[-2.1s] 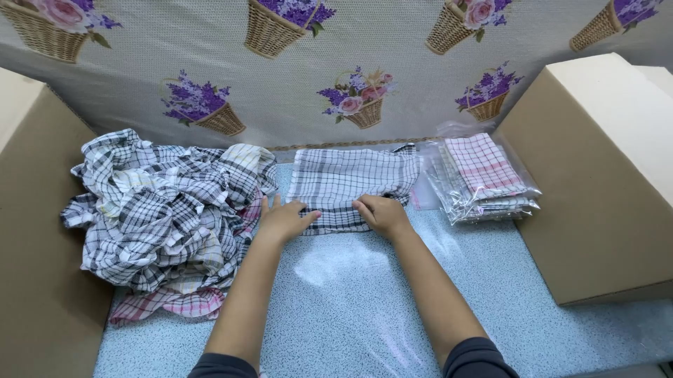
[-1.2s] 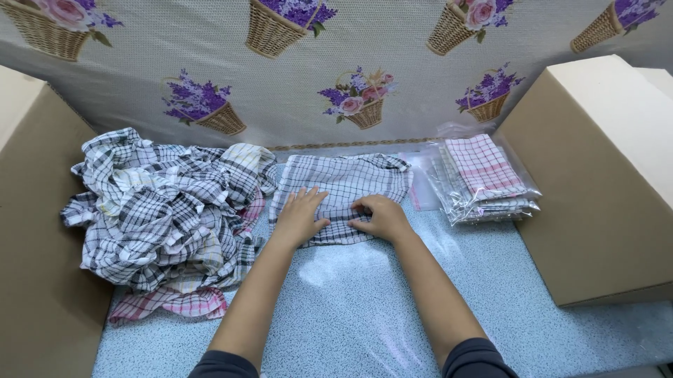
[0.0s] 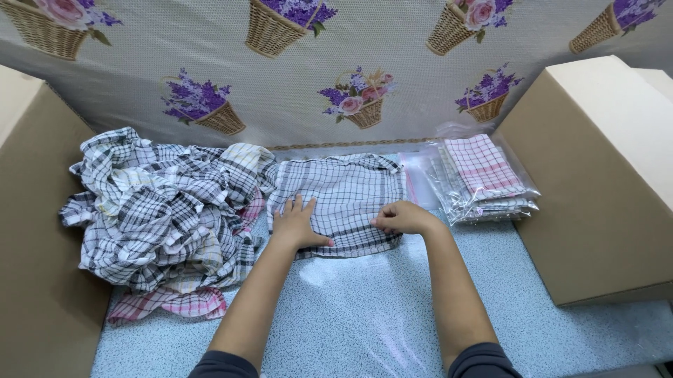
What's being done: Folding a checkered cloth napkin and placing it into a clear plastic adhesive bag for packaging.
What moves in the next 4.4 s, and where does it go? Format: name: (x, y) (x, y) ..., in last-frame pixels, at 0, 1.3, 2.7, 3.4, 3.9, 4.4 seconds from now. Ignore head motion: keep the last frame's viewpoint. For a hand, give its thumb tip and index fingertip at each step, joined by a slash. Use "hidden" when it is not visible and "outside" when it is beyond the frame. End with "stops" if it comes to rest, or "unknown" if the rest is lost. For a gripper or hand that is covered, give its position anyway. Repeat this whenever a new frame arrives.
black and white checkered napkin: (338, 205) (338, 204) (341, 202) (342, 204) (339, 210) (341, 223)
left hand: (334, 244)/(312, 200) (340, 237)/(318, 199) (337, 216)/(330, 194) (341, 222)/(314, 194) (334, 222)/(320, 198) (325, 216)/(311, 197)
right hand: (375, 223)/(378, 229) (399, 221)/(404, 207) (335, 211)/(329, 210) (358, 205)/(377, 184) (349, 225)/(349, 198) (372, 196)/(371, 193)

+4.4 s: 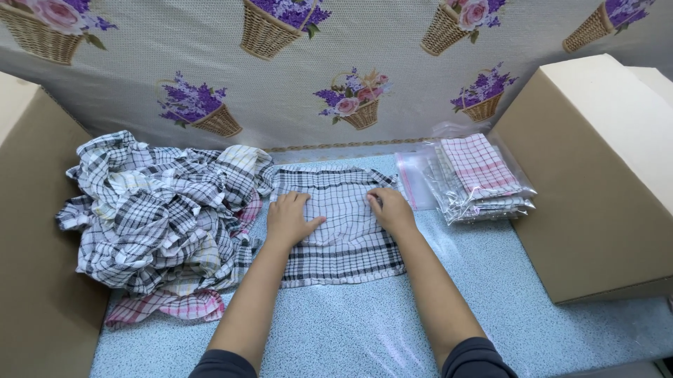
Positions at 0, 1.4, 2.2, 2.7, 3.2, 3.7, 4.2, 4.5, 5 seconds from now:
left hand: (322, 216)/(308, 197) (285, 184)/(281, 175) (313, 213)/(310, 210) (313, 207)/(307, 198) (317, 208)/(306, 194) (326, 213)/(311, 193) (344, 241)/(334, 211) (342, 240)/(334, 204) (344, 244)/(326, 199)
right hand: (369, 196)/(368, 193) (378, 198)/(375, 190) (367, 202)/(371, 192) (364, 203)/(364, 195) (343, 225)/(357, 190) (360, 204)/(371, 186) (351, 207)/(356, 193) (334, 232)/(334, 208) (333, 242)/(340, 198)

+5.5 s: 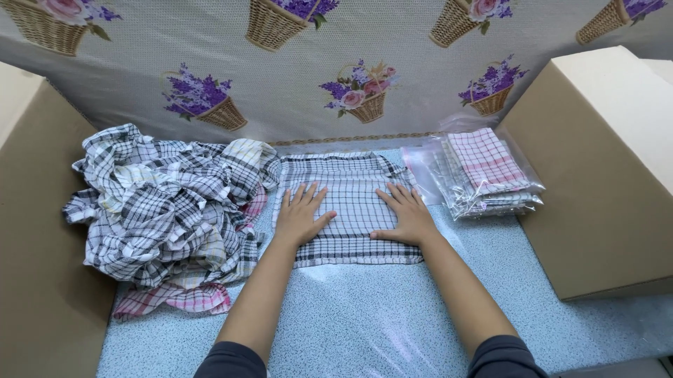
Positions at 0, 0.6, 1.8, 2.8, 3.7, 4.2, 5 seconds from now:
left hand: (336, 212)/(325, 190) (340, 214)/(319, 186) (353, 226)/(329, 190) (331, 208)/(311, 185) (326, 184)/(319, 173) (334, 187)/(317, 172) (343, 187)/(315, 163)
right hand: (367, 237)/(377, 192) (371, 217)/(380, 190) (376, 190)/(376, 187) (345, 185)/(359, 165) (348, 186)/(359, 168) (364, 183)/(375, 165) (356, 182)/(377, 162)

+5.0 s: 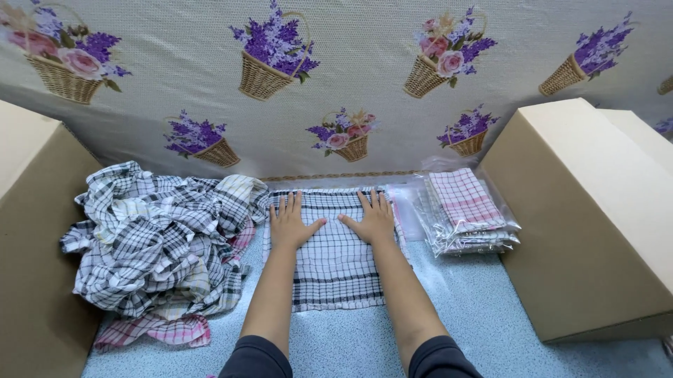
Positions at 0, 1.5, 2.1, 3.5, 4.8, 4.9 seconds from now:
left hand: (326, 217)/(301, 194) (306, 215)/(304, 205) (314, 225)/(299, 211) (288, 276)/(291, 275) (272, 233)/(273, 229) (274, 233)/(274, 230)
right hand: (337, 213)/(359, 194) (317, 217)/(312, 210) (355, 218)/(362, 208) (367, 282)/(364, 280) (381, 219)/(382, 215) (382, 219)/(383, 215)

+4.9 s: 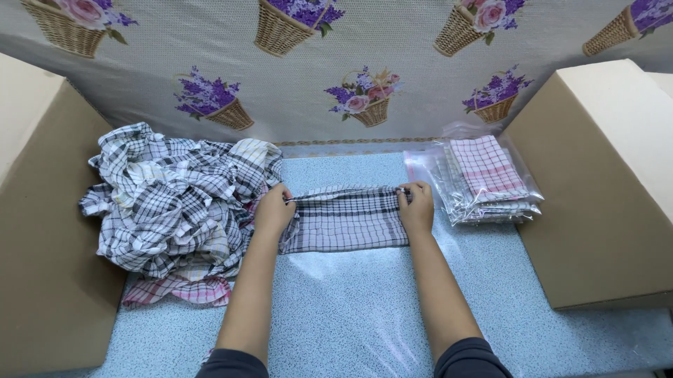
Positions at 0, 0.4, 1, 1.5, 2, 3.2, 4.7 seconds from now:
black and white checkered napkin: (343, 219) (344, 214) (342, 213) (340, 216) (334, 212) (328, 210) (332, 202)
left hand: (291, 205)/(291, 202) (290, 198)/(290, 179) (280, 194)/(276, 178) (278, 201)/(274, 191) (274, 186)/(270, 170) (266, 178)/(262, 169) (266, 172)/(262, 162)
right hand: (401, 192)/(402, 189) (403, 191)/(407, 184) (405, 189)/(411, 180) (400, 189)/(403, 182) (401, 191)/(404, 177) (395, 198)/(393, 192) (407, 187)/(410, 172)

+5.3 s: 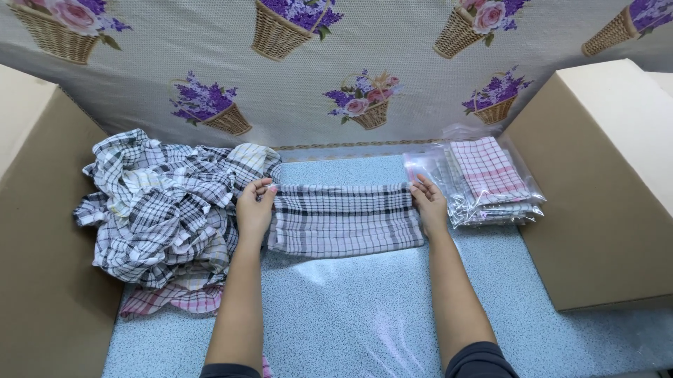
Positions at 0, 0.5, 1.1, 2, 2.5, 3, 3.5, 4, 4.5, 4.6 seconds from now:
left hand: (274, 191)/(270, 183) (336, 223)/(330, 201) (333, 218)/(315, 198) (325, 223)/(313, 199) (326, 224)/(312, 199) (330, 223)/(312, 198) (315, 218)/(310, 198) (333, 221)/(329, 202) (333, 221)/(324, 200) (342, 223)/(339, 203)
right hand: (412, 189)/(418, 176) (359, 209)/(351, 202) (355, 221)/(373, 191) (303, 209)/(312, 198) (323, 209)/(335, 195) (383, 201)/(396, 191) (313, 219)/(316, 203) (320, 214)/(322, 196) (378, 206)/(393, 190) (376, 207)/(393, 190)

